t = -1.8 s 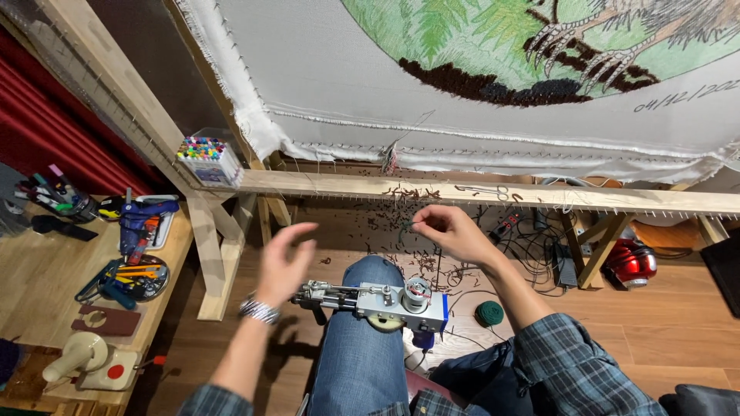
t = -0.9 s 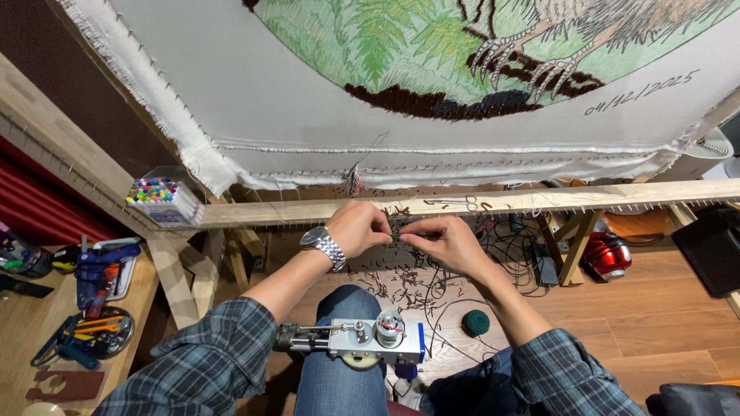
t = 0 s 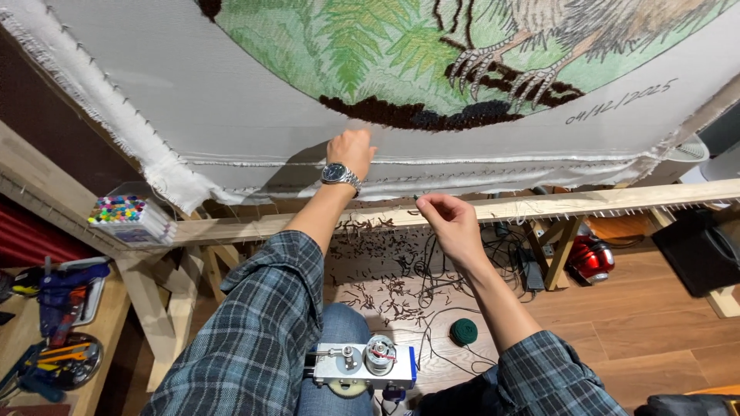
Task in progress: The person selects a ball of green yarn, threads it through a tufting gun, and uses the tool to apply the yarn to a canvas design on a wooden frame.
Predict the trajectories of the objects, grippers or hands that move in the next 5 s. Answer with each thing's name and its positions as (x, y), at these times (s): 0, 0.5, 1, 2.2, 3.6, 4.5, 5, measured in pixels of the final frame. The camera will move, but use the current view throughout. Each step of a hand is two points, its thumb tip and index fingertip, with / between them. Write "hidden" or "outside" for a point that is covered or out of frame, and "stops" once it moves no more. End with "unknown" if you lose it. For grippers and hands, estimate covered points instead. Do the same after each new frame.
silver and blue tufting gun: (349, 363) (349, 363) (349, 363) (336, 374) (319, 382) (319, 382) (307, 374)
wire yarn threader with tag: hidden hidden (262, 298) hidden hidden outside (203, 410)
strand of dark green yarn: (417, 200) (403, 209) (332, 244) (248, 369) (200, 351) (250, 341) (246, 339)
left hand: (372, 149)/(366, 148) (373, 187)/(377, 186) (328, 245)/(331, 252) (247, 387)/(253, 357) (173, 356)/(183, 351) (197, 383)/(218, 360) (210, 373)/(217, 356)
right hand: (418, 202)/(417, 199) (406, 209)/(403, 208) (334, 250)/(325, 245) (259, 370)/(263, 366) (306, 271)/(349, 269) (233, 331)/(241, 321) (229, 320)/(224, 319)

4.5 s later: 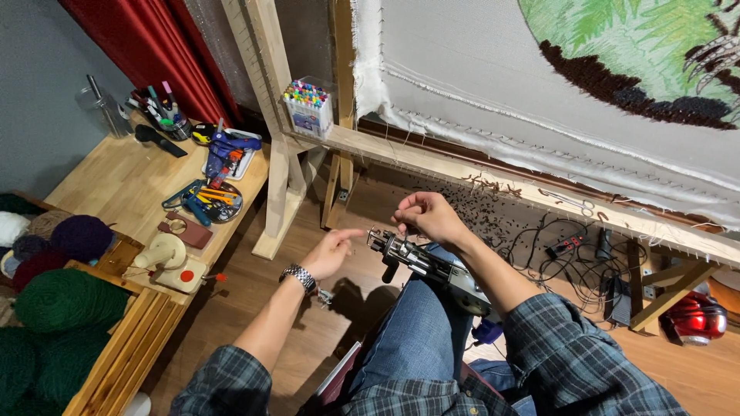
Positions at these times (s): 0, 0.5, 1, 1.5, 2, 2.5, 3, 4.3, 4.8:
wire yarn threader with tag: (325, 297) (334, 269) (342, 260) (358, 267) (359, 256) (362, 255) (363, 255) hidden (366, 257)
strand of dark green yarn: (404, 228) (397, 224) (374, 230) (377, 225) (402, 223) (404, 224) (395, 224) (394, 234) (387, 224)
left hand: (347, 244)/(363, 235) (357, 241)/(363, 232) (365, 239)/(366, 225) (368, 236)/(373, 220) (381, 222)/(385, 213) (384, 224)/(384, 197) (388, 228)/(394, 213) (388, 236)/(388, 232) (378, 227)/(381, 227)
right hand: (395, 214)/(401, 209) (392, 205)/(386, 203) (376, 229)/(381, 233) (376, 230)/(385, 230) (401, 197)/(391, 192) (401, 215)/(393, 203) (398, 226)/(395, 222) (398, 223)/(399, 233) (392, 226)/(386, 227)

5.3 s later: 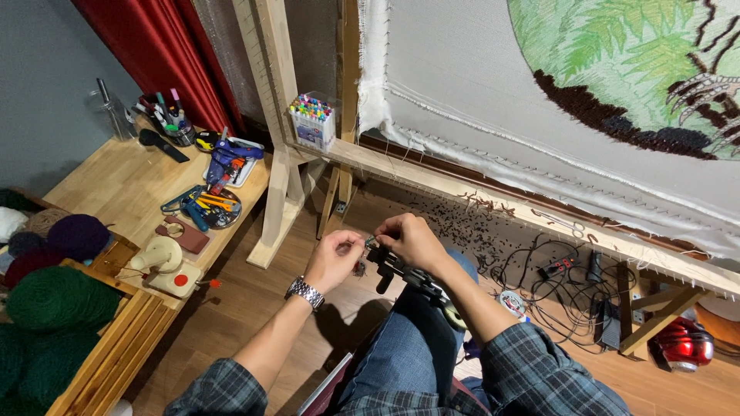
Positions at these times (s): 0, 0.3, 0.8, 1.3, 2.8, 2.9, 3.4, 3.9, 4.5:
silver and blue tufting gun: (439, 294) (437, 295) (435, 293) (437, 288) (451, 286) (451, 286) (451, 286) (451, 297) (487, 271)
wire yarn threader with tag: (360, 267) (359, 266) (364, 268) (358, 269) (357, 228) (363, 229) (495, 164) (499, 169) (498, 172)
strand of dark green yarn: (371, 240) (370, 242) (371, 239) (369, 244) (409, 247) stops
left hand: (362, 248)/(364, 251) (360, 255)/(362, 257) (360, 247)/(364, 252) (359, 256)/(364, 245) (367, 214)/(371, 206) (380, 206)/(382, 197) (349, 263)/(360, 238) (393, 292)/(381, 283) (412, 257)/(414, 263)
right hand: (377, 240)/(374, 239) (375, 242)/(374, 242) (377, 240)/(375, 238) (377, 247)/(376, 245) (382, 200)/(380, 182) (392, 186)/(390, 181) (550, 142)/(549, 141) (542, 134)/(543, 131) (523, 316)/(512, 305)

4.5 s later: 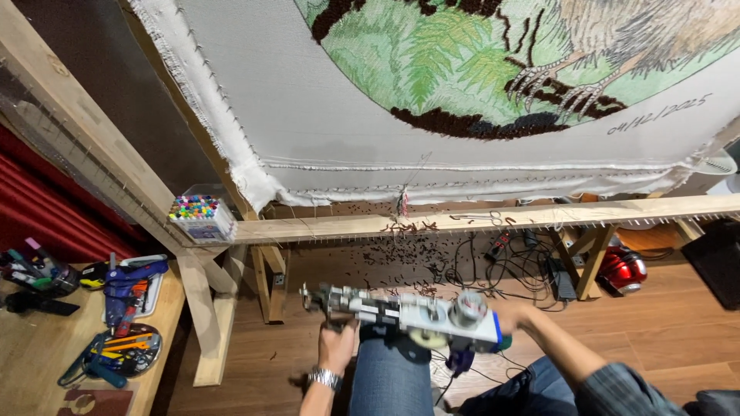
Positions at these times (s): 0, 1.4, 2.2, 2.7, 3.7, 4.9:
silver and blue tufting gun: (422, 318) (556, 227) (691, 245) (712, 228) (632, 151) (581, 112)
strand of dark green yarn: (331, 340) (331, 340) (331, 340) (331, 340) (516, 178) (474, 147)
left hand: (354, 320)/(359, 326) (475, 224)/(473, 230) (608, 219)/(607, 226) (612, 208)/(614, 217) (544, 143)/(528, 154) (494, 101)/(485, 119)
right hand: (475, 339)/(462, 331) (576, 286)/(588, 265) (707, 305)/(723, 299) (727, 294)/(736, 299) (673, 241)/(654, 217) (581, 189)/(566, 182)

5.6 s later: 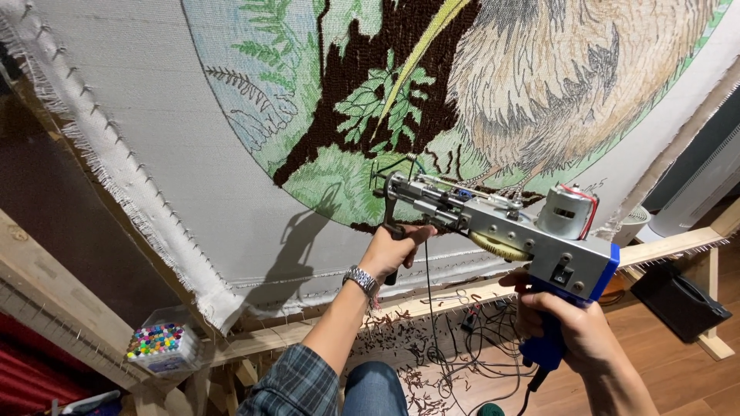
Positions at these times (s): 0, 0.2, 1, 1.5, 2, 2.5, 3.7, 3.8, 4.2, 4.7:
silver and blue tufting gun: (503, 229) (508, 216) (512, 213) (470, 235) (481, 226) (469, 210) (435, 189) (436, 185) (434, 179) (440, 172)
strand of dark green yarn: (427, 260) (431, 251) (425, 250) (418, 269) (417, 265) (404, 251) (390, 230) (390, 227) (399, 240) (388, 215)
left hand: (432, 232)/(429, 240) (432, 216)/(437, 221) (434, 214)/(435, 221) (428, 236)/(425, 233) (406, 225)/(405, 220) (400, 214)/(400, 210) (371, 188)/(363, 199) (370, 190)/(362, 201) (373, 194)/(358, 199) (377, 192)/(369, 192)
right hand: (525, 298)/(512, 292) (530, 289)/(548, 302) (526, 287)/(513, 276) (481, 303)/(499, 308) (471, 309)/(477, 314) (453, 295)/(451, 281) (411, 258)/(412, 256) (411, 252)/(409, 244) (407, 247)/(406, 239) (406, 243)/(406, 234)

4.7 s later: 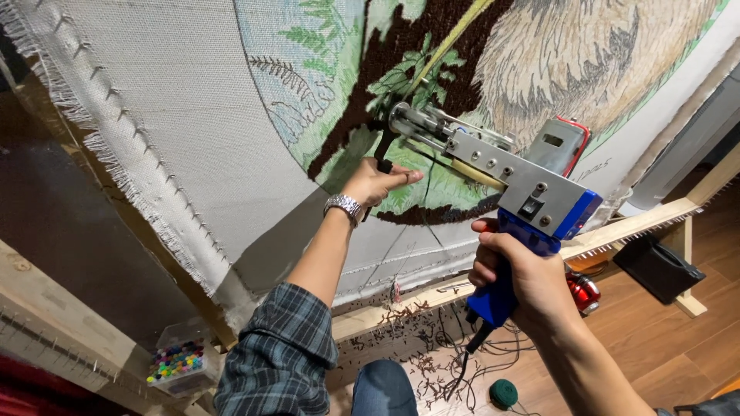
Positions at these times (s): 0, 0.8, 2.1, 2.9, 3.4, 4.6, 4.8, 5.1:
silver and blue tufting gun: (491, 162) (563, 210) (552, 201) (543, 196) (531, 186) (494, 167) stops
strand of dark green yarn: (427, 208) (459, 249) (460, 250) (455, 251) (447, 243) (426, 226) (426, 225) (419, 233)
left hand: (415, 186)/(401, 185) (480, 201)/(488, 204) (473, 210)/(477, 207) (473, 212)/(471, 216) (465, 203)/(463, 208) (440, 170)/(439, 172) (442, 168)/(440, 170) (440, 165)/(441, 164)
right hand: (477, 237)/(472, 227) (575, 295)/(591, 308) (580, 283)/(559, 264) (572, 274)/(548, 258) (552, 260)/(536, 250) (511, 235)/(506, 230) (512, 233)/(505, 229) (513, 228)/(509, 227)

